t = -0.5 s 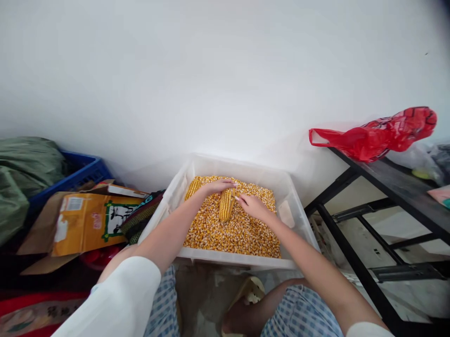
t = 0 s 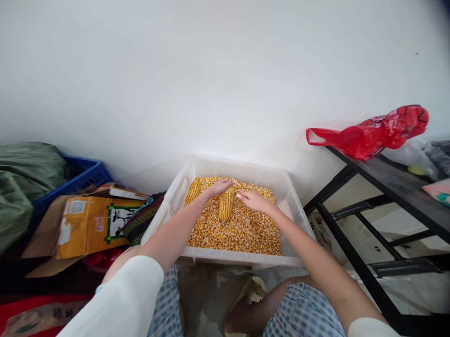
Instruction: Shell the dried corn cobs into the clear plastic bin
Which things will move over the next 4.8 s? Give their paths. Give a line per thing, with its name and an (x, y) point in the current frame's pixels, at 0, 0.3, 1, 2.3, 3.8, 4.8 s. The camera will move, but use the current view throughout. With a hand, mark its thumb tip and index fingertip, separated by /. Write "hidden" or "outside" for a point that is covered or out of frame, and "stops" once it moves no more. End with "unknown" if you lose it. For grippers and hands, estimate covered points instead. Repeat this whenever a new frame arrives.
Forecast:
right hand: (238, 197)/(240, 204) (233, 205)/(235, 210) (237, 188)/(241, 189) (236, 195)/(241, 190) (236, 190)/(241, 189) (237, 189)/(241, 189)

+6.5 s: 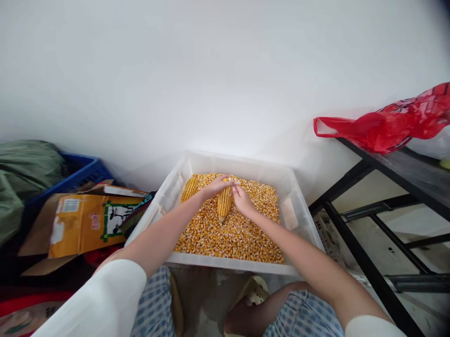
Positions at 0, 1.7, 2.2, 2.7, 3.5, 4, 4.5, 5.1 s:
right hand: (234, 188)/(231, 193) (236, 187)/(232, 195) (237, 187)/(235, 195) (241, 187)/(243, 195) (242, 188)/(244, 194) (242, 188)/(243, 192) (245, 188)/(246, 192) (239, 190)/(239, 193)

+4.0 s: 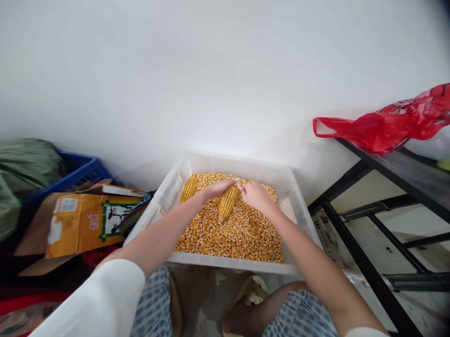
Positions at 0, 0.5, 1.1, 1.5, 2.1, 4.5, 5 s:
left hand: (238, 182)/(240, 186) (236, 182)/(236, 182) (234, 193)/(235, 182) (233, 187)/(234, 184) (235, 179)/(238, 185) unknown

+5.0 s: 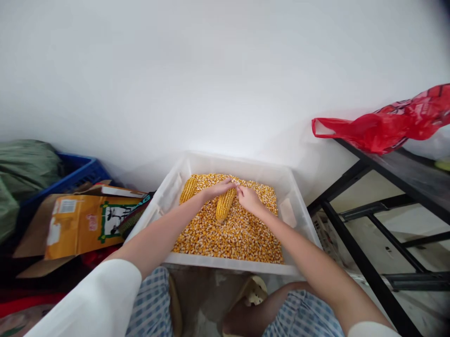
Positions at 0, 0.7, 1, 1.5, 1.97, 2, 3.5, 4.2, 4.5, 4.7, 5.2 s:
left hand: (237, 184)/(238, 187) (237, 181)/(237, 186) (235, 177)/(238, 184) (238, 179)/(239, 185) (235, 184)/(233, 184) (234, 184)/(234, 184) (236, 188)/(234, 186) (235, 195)/(235, 185) stops
right hand: (238, 189)/(236, 193) (242, 191)/(245, 199) (242, 190)/(244, 198) (242, 191)/(243, 198) (235, 189)/(232, 191) (235, 189)/(232, 193) (242, 191)/(243, 198) (241, 192)/(242, 199) (241, 192)/(242, 199) (242, 193)/(243, 199) (237, 192)/(238, 197)

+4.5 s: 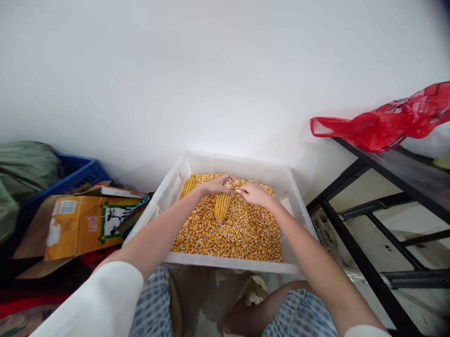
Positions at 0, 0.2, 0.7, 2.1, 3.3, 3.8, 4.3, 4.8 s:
left hand: (233, 195)/(236, 183) (232, 195)/(236, 183) (232, 193)/(233, 186) (232, 194)/(231, 184) (233, 186)/(229, 189) (234, 186)/(229, 190) (232, 182)/(234, 188) (232, 195)/(232, 188)

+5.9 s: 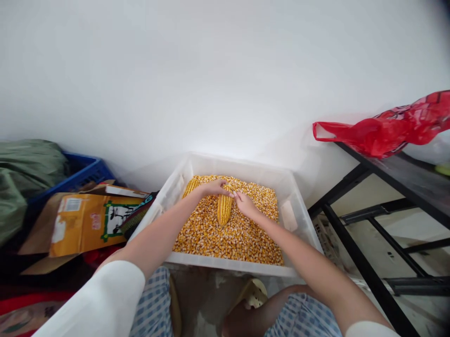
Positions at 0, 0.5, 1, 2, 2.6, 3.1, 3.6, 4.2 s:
left hand: (232, 196)/(229, 189) (232, 186)/(229, 189) (237, 184)/(237, 188) (236, 199)/(238, 186) (235, 197)/(235, 186) (235, 189)/(233, 189) (236, 181)/(234, 187) (236, 198)/(233, 192)
right hand: (234, 194)/(233, 201) (239, 192)/(243, 201) (242, 190)/(243, 198) (241, 194)/(242, 200) (236, 193)/(234, 200) (239, 190)/(241, 200) stops

